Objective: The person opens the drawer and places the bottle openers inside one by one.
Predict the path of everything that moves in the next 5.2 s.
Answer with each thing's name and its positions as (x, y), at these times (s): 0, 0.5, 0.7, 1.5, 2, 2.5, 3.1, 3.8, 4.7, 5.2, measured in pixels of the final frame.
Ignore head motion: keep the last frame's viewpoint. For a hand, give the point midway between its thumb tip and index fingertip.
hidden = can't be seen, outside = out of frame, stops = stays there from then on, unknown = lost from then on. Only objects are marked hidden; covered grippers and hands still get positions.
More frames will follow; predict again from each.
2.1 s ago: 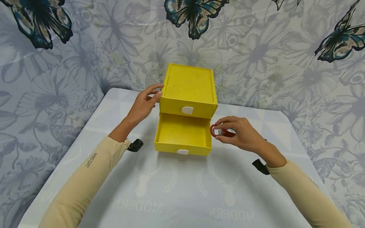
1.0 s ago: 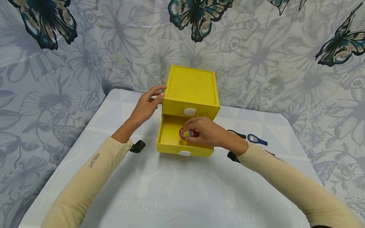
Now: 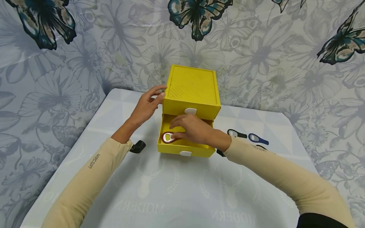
right hand: (170, 134) (182, 135) (187, 134) (210, 131) (223, 134) (232, 138) (245, 142) (255, 148) (258, 151) (254, 146)

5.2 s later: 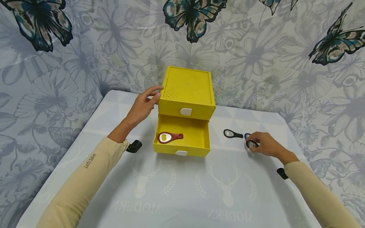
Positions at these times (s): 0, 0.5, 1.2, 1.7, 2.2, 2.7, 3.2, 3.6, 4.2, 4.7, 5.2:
black bottle opener: (254, 144) (246, 139) (233, 134) (225, 131) (211, 131) (198, 132) (192, 133) (191, 137) (192, 140) stops
right hand: (249, 146) (241, 141) (227, 136) (219, 133) (204, 133) (192, 135) (184, 137) (184, 141) (192, 138) (196, 153) (189, 163)

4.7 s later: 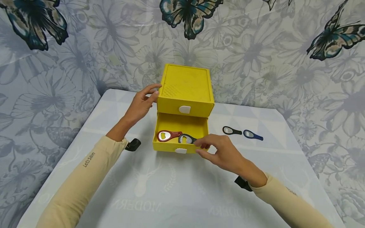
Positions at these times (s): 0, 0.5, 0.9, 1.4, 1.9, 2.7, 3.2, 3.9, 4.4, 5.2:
yellow drawer with white handle: (181, 136) (181, 136) (181, 135) (181, 129) (182, 125) (183, 120) stops
yellow drawer with white handle: hidden hidden hidden hidden hidden (180, 130) (180, 130) (180, 131) (180, 136) (179, 142)
right hand: (195, 151) (188, 161) (183, 157) (182, 147) (183, 135) (185, 127) (185, 133) (183, 134) (183, 145) (182, 159)

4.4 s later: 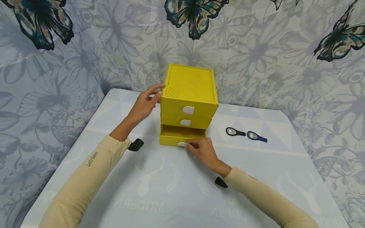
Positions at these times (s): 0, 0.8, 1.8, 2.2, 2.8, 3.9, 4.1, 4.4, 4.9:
yellow drawer with white handle: (183, 137) (182, 143) (181, 147) stops
right hand: (186, 145) (185, 160) (186, 167) (190, 163) (209, 137) (230, 131) (230, 133) stops

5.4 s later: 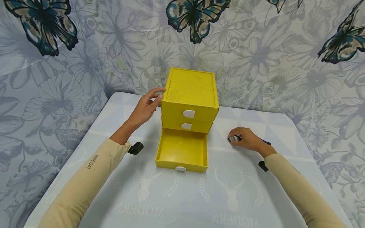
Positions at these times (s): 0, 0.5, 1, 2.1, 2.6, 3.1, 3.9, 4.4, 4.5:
black bottle opener: (235, 138) (232, 139) (225, 141) (186, 149) (175, 151) (167, 154) (171, 154) stops
right hand: (230, 141) (227, 142) (217, 145) (180, 154) (169, 156) (162, 154) (191, 146) (209, 139) (212, 139)

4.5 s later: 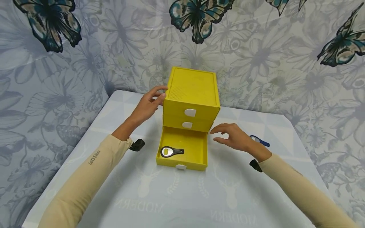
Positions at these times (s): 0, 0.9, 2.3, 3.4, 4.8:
blue bottle opener: (259, 141) (259, 141) (256, 141) (240, 138) (204, 143)
right hand: (212, 137) (243, 136) (251, 143) (235, 141) (198, 147)

